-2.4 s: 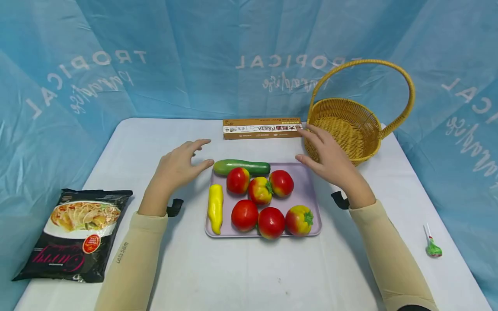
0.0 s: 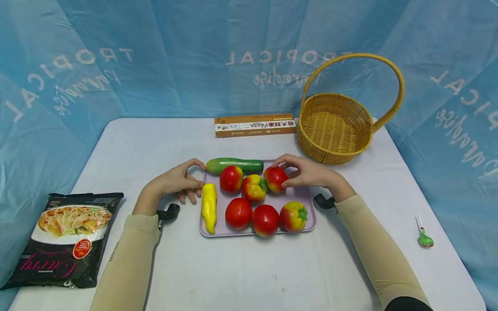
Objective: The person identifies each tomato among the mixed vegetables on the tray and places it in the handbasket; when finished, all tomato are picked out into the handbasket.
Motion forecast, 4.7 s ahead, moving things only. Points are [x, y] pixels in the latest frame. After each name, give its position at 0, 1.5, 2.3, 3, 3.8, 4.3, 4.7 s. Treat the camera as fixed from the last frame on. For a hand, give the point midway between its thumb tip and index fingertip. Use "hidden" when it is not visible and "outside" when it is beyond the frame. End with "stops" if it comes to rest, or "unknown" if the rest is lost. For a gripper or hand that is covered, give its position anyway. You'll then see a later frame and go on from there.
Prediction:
red and yellow tomato: [275, 179] [322, 114] [313, 125] [312, 131] stops
right hand: [271, 176] [321, 113] [309, 121] [306, 130] [307, 127] [306, 125] [281, 153]

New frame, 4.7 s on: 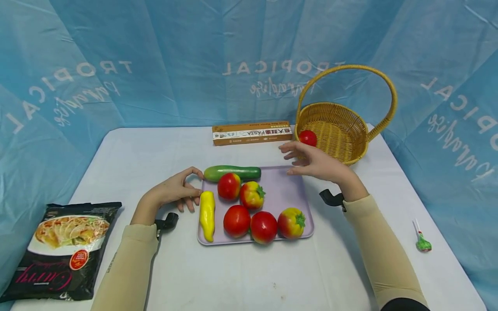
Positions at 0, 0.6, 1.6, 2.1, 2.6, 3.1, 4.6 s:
yellow-red tomato with green stem: [251, 195] [251, 195] [251, 195] [253, 194] [270, 173] [309, 124] [318, 125]
right hand: [278, 160] [256, 189] [248, 194] [250, 192] [267, 171] [305, 123] [314, 123]

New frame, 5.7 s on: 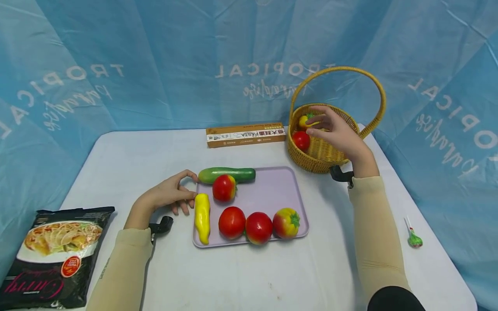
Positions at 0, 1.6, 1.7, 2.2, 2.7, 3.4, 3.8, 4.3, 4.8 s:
yellow-red tomato with green stem: [286, 223] [285, 223] [285, 223] [285, 223] [285, 217] [298, 134] [316, 127] [322, 135] [320, 138]
right hand: [302, 121] [276, 216] [276, 216] [276, 217] [277, 208] [298, 130] [314, 120] [319, 128] [319, 131]

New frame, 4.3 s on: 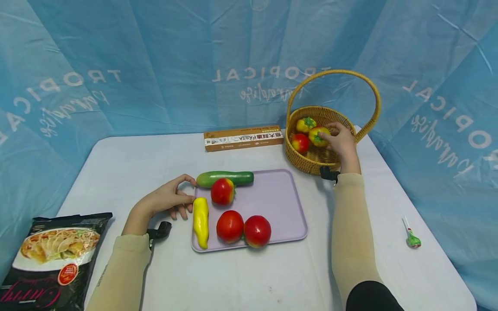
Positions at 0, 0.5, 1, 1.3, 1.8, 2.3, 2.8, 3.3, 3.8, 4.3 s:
red and yellow tomato: [223, 192] [223, 192] [223, 192] [223, 192] [223, 192] [223, 192] [223, 192] [223, 193] [229, 175] [280, 132]
right hand: [316, 130] [316, 134] [314, 130] [302, 127] [256, 144] [225, 178] [217, 190] [217, 192] [228, 173] [280, 129]

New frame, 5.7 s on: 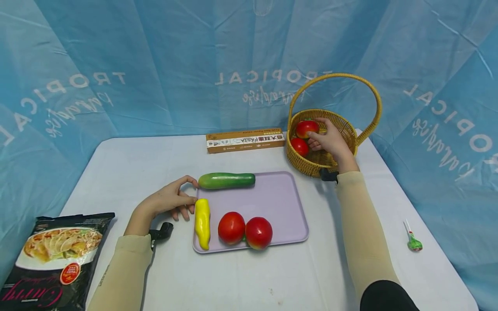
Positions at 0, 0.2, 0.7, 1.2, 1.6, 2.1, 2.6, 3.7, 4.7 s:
red tomato with yellowish top: [258, 232] [258, 232] [258, 232] [258, 232] [258, 232] [258, 232] [258, 233] [291, 157] [319, 150]
right hand: [306, 126] [306, 125] [290, 132] [261, 180] [254, 211] [254, 223] [254, 224] [291, 153] [316, 146]

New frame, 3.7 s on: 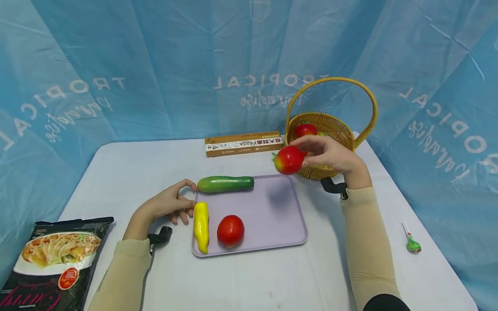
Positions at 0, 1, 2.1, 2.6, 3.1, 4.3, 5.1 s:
red tomato with yellowish top: [289, 160] [316, 153] [315, 159] stops
red tomato: [230, 231] [230, 231] [230, 231] [230, 231] [230, 231] [233, 217] [305, 145]
right hand: [289, 155] [314, 149] [315, 152] [290, 147] [235, 202] [231, 211] [303, 142]

